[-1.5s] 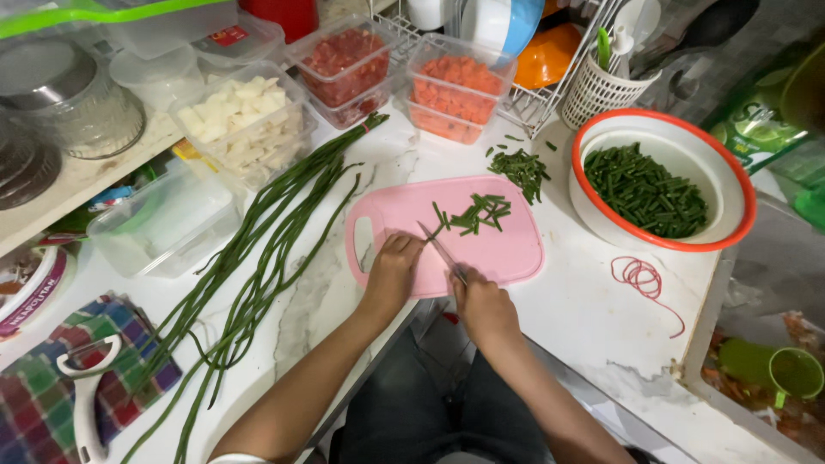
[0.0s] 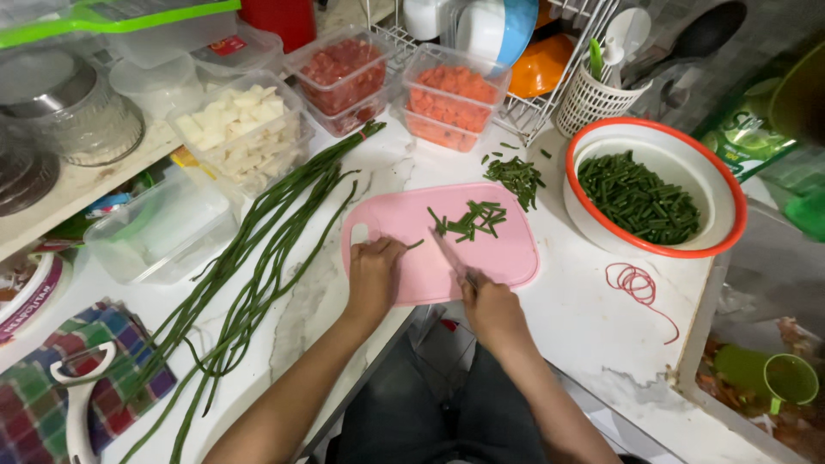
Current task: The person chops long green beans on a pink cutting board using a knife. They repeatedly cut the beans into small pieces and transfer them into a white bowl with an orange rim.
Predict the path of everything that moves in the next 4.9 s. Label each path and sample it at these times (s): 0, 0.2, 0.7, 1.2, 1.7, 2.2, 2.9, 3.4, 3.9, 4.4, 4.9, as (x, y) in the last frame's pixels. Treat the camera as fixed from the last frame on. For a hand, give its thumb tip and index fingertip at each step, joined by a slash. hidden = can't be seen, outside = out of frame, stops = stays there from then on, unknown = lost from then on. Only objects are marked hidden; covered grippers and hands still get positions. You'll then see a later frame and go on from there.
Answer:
kitchen knife: (454, 260) (456, 263) (434, 264) (552, 219) (553, 216) (542, 226) (446, 252) (495, 247) (477, 247) (479, 262) (457, 214)
short green bean piece: (410, 246) (415, 246) (408, 248) (490, 181) (510, 160) hidden hidden hidden hidden hidden hidden
long green bean: (256, 318) (256, 318) (256, 318) (256, 318) (256, 318) (217, 369) (316, 427) (314, 343) (325, 299) (310, 288) (304, 303)
pile of chopped green beans: (476, 220) (476, 220) (476, 220) (476, 220) (476, 220) (476, 220) (476, 220) (497, 219) stops
left hand: (399, 254)/(405, 259) (402, 255)/(411, 256) (401, 254)/(401, 248) (489, 187)/(487, 175) (502, 165)/(506, 163) (309, 240)/(310, 227) (385, 229)/(382, 221) (404, 255)/(405, 250) (409, 264)/(414, 260) (398, 260)/(400, 259) (397, 263)/(400, 261)
right hand: (460, 282)/(470, 279) (461, 282)/(472, 283) (435, 287)/(448, 288) (557, 243)/(559, 251) (554, 243)/(554, 258) (547, 254)/(552, 269) (447, 271)/(463, 282) (500, 270)/(512, 283) (483, 278)/(494, 277) (485, 286)/(500, 282) (469, 235)/(466, 225)

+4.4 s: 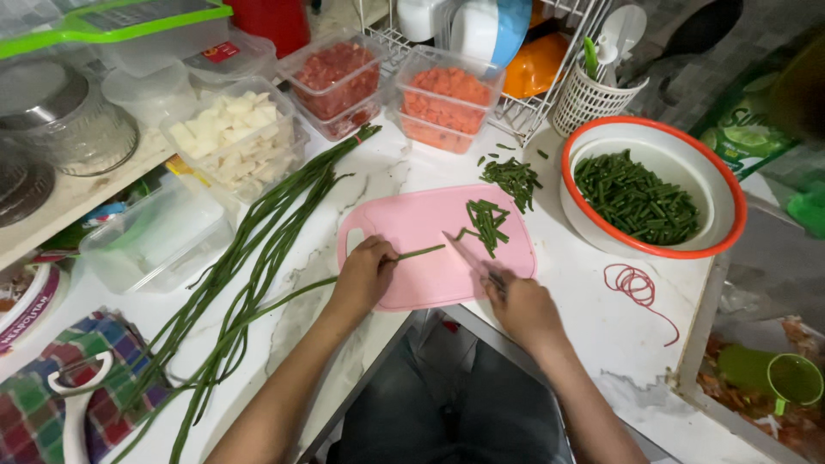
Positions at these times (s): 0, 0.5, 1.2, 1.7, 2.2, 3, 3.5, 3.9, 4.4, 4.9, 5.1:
kitchen knife: (474, 263) (452, 215) (504, 196) (459, 261) (468, 252) (456, 252) (443, 254) (462, 257) (459, 257) (456, 251) (469, 250)
long green bean: (286, 299) (283, 308) (299, 305) (303, 299) (313, 303) (272, 325) (295, 312) (288, 329) (299, 314) (294, 324) (309, 316)
left hand: (393, 263)/(395, 261) (392, 265)/(395, 264) (402, 263)/(417, 255) (406, 260)/(413, 256) (408, 260)/(423, 250) (389, 277)/(416, 257) (405, 266)/(418, 257) (409, 272)/(426, 263) (406, 271)/(409, 262) (408, 266)/(415, 266) (421, 264)/(427, 261)
right hand: (481, 287)/(496, 283) (464, 236)/(461, 226) (501, 214)/(513, 215) (465, 282)/(479, 288) (477, 278)/(488, 282) (469, 277)/(479, 284) (446, 271)/(461, 282) (463, 276)/(475, 283) (471, 279)/(480, 287) (454, 268)/(468, 278) (478, 274)/(490, 280)

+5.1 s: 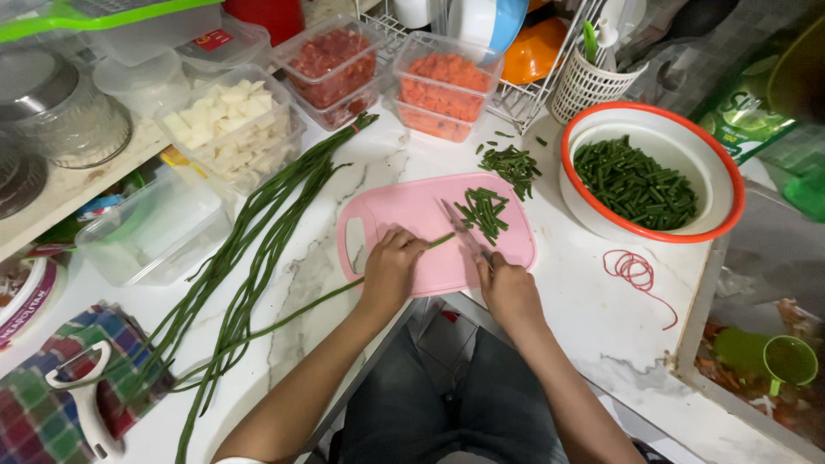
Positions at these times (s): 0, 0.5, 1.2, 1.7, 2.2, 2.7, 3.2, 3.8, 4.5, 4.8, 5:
kitchen knife: (468, 240) (450, 249) (455, 253) (451, 244) (468, 236) (447, 250) (469, 238) (448, 245) (444, 250) (446, 250) (456, 241)
long green bean: (309, 305) (316, 304) (321, 300) (326, 300) (340, 287) (340, 292) (344, 279) (352, 278) (352, 282) stops
left hand: (420, 254)/(427, 251) (423, 252)/(434, 251) (412, 257)/(422, 250) (416, 257)/(422, 246) (426, 249)/(431, 238) (412, 257)/(422, 251) (401, 250)/(411, 247) (405, 256)/(414, 250) stops
right hand: (478, 263)/(490, 269) (454, 269)/(467, 279) (463, 279)/(478, 285) (453, 264)/(468, 274) (476, 261)/(492, 266) (452, 271)/(466, 281) (477, 260)/(490, 266) (448, 266)/(466, 276) (451, 271)/(464, 281) (447, 271)/(463, 277) (461, 262)/(474, 268)

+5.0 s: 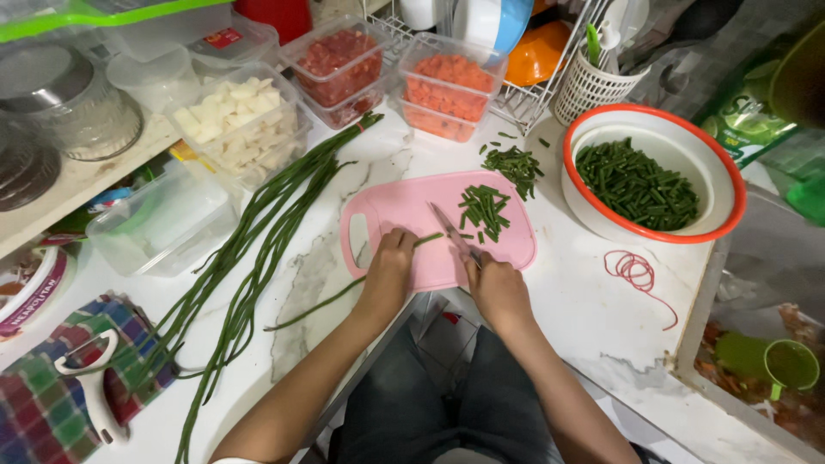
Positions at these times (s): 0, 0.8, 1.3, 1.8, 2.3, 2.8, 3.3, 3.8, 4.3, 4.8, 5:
kitchen knife: (458, 240) (441, 245) (445, 244) (446, 245) (441, 245) (446, 246) (438, 245) (453, 239) (439, 245) (449, 251) (461, 243)
long green bean: (356, 282) (358, 282) (366, 271) (360, 270) (376, 260) (369, 268) (386, 256) (386, 255) (401, 243) (407, 240) (408, 239)
right hand: (462, 260)/(475, 266) (443, 265)/(461, 275) (455, 270)/(469, 280) (448, 264)/(463, 274) (441, 265)/(457, 277) (443, 262)/(459, 276) (440, 266)/(456, 277) (457, 260)/(471, 268) (444, 265)/(458, 274) (455, 274)/(471, 285) (469, 269)/(483, 277)

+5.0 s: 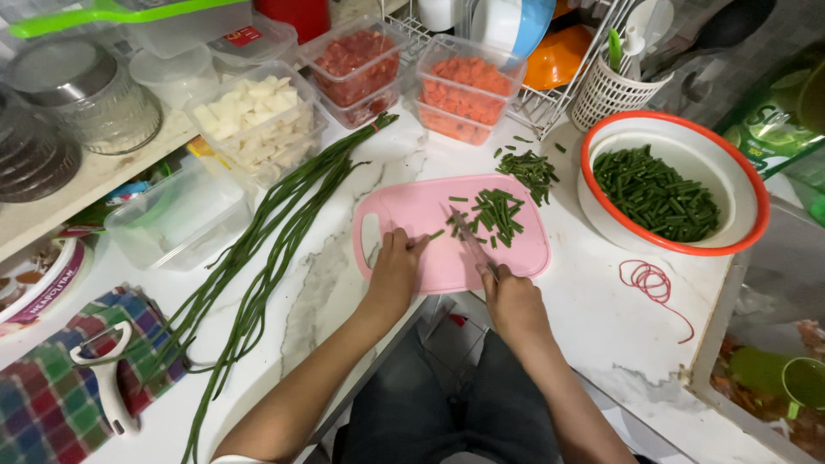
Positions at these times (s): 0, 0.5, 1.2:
kitchen knife: (474, 246) (452, 253) (451, 253)
right hand: (483, 273)/(495, 282) (453, 273)/(470, 284) (453, 273)/(469, 286)

